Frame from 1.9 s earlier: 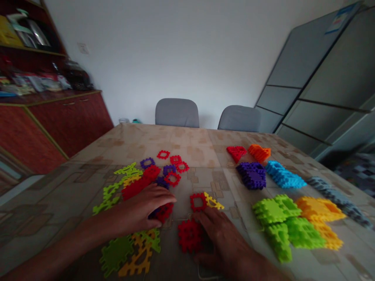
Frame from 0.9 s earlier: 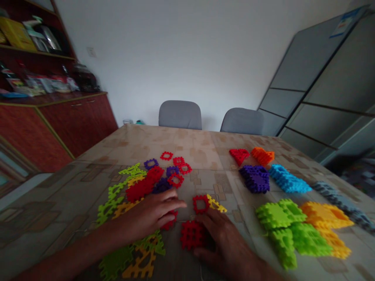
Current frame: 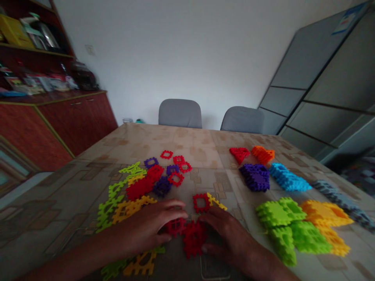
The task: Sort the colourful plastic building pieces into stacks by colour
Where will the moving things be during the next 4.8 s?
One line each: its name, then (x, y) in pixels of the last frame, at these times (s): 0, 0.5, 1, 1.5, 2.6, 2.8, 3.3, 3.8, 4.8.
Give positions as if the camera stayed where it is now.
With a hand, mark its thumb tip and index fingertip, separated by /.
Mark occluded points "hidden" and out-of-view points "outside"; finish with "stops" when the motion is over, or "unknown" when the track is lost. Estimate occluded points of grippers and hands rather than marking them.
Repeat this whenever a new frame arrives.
red square window piece: (175, 225) (184, 218) (195, 236) (193, 234) (189, 232) (189, 232) (194, 233) (193, 232) hidden
red square window piece: (155, 173) (155, 173) (155, 173) (155, 173) (155, 173) (155, 173) (155, 173) (154, 174) (192, 232)
left hand: (166, 235)/(188, 220) (181, 235)/(192, 201) (193, 265)/(204, 217) (191, 252)/(202, 213) (181, 250)/(194, 215) (181, 249)/(195, 214) (190, 257)/(201, 218) (156, 173)/(165, 168) (187, 246)/(200, 213)
right hand: (206, 251)/(196, 225) (213, 259)/(202, 217) (217, 250)/(207, 224) (219, 247)/(206, 233) (215, 243)/(204, 234) (215, 244)/(204, 234) (215, 238)/(204, 233) (209, 225)/(201, 226) (216, 226)/(210, 229)

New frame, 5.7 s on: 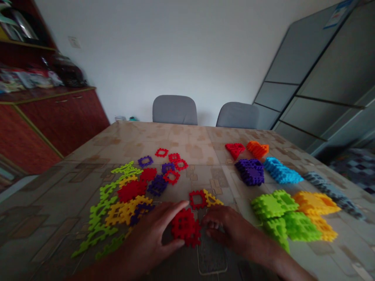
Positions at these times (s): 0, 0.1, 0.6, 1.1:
red square window piece: (183, 224) (188, 229) (189, 231) (189, 227)
left hand: (173, 238)/(187, 205) (177, 244)/(192, 209) (177, 250)/(190, 210) (175, 245)/(186, 206)
right hand: (211, 230)/(205, 235) (210, 230)/(204, 234) (203, 237)/(196, 213) (192, 254)/(186, 206)

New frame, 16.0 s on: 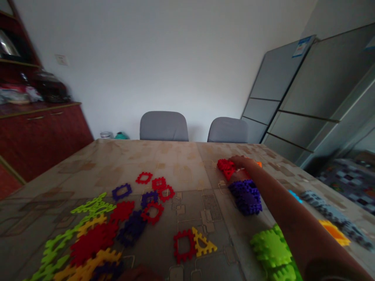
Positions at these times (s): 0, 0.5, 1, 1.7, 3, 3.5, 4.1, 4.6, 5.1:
red square frame piece: (184, 245) (184, 245) (184, 245) hidden (184, 246) (180, 256) outside outside outside
red round-hole square piece: (152, 212) (152, 212) (153, 220) (153, 232) outside outside outside hidden hidden
right hand: (227, 166)/(227, 163) (216, 158)/(215, 154) unknown

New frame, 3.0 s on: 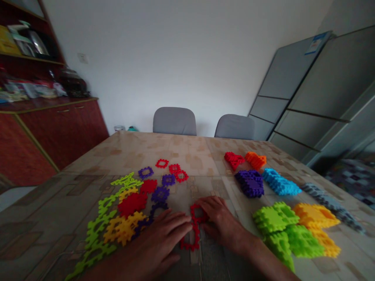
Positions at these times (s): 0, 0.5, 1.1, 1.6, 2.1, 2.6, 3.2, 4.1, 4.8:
red square frame piece: (199, 212) (198, 216) (186, 239) (186, 242) (189, 246) (189, 248) (189, 248) hidden hidden
red round-hole square piece: (189, 237) (185, 246) (185, 246) hidden hidden hidden hidden hidden hidden
red square frame piece: (162, 163) (162, 163) (162, 163) (162, 163) (163, 163) (171, 167) (189, 220) (189, 246) (189, 248)
left hand: (174, 259)/(195, 230) (168, 244)/(180, 220) (150, 220)/(165, 209) (148, 206)/(157, 195) (168, 167)/(170, 161) (173, 165)/(174, 156) (184, 235)/(184, 192) (166, 206)/(175, 195) (164, 193)/(171, 184)
right hand: (204, 226)/(193, 207) (200, 229)/(192, 197) (188, 258)/(179, 215) (193, 260)/(175, 226) (186, 278)/(174, 231) (198, 229)/(189, 202) (187, 240)/(192, 193) (188, 278)/(181, 221) (188, 275)/(176, 226)

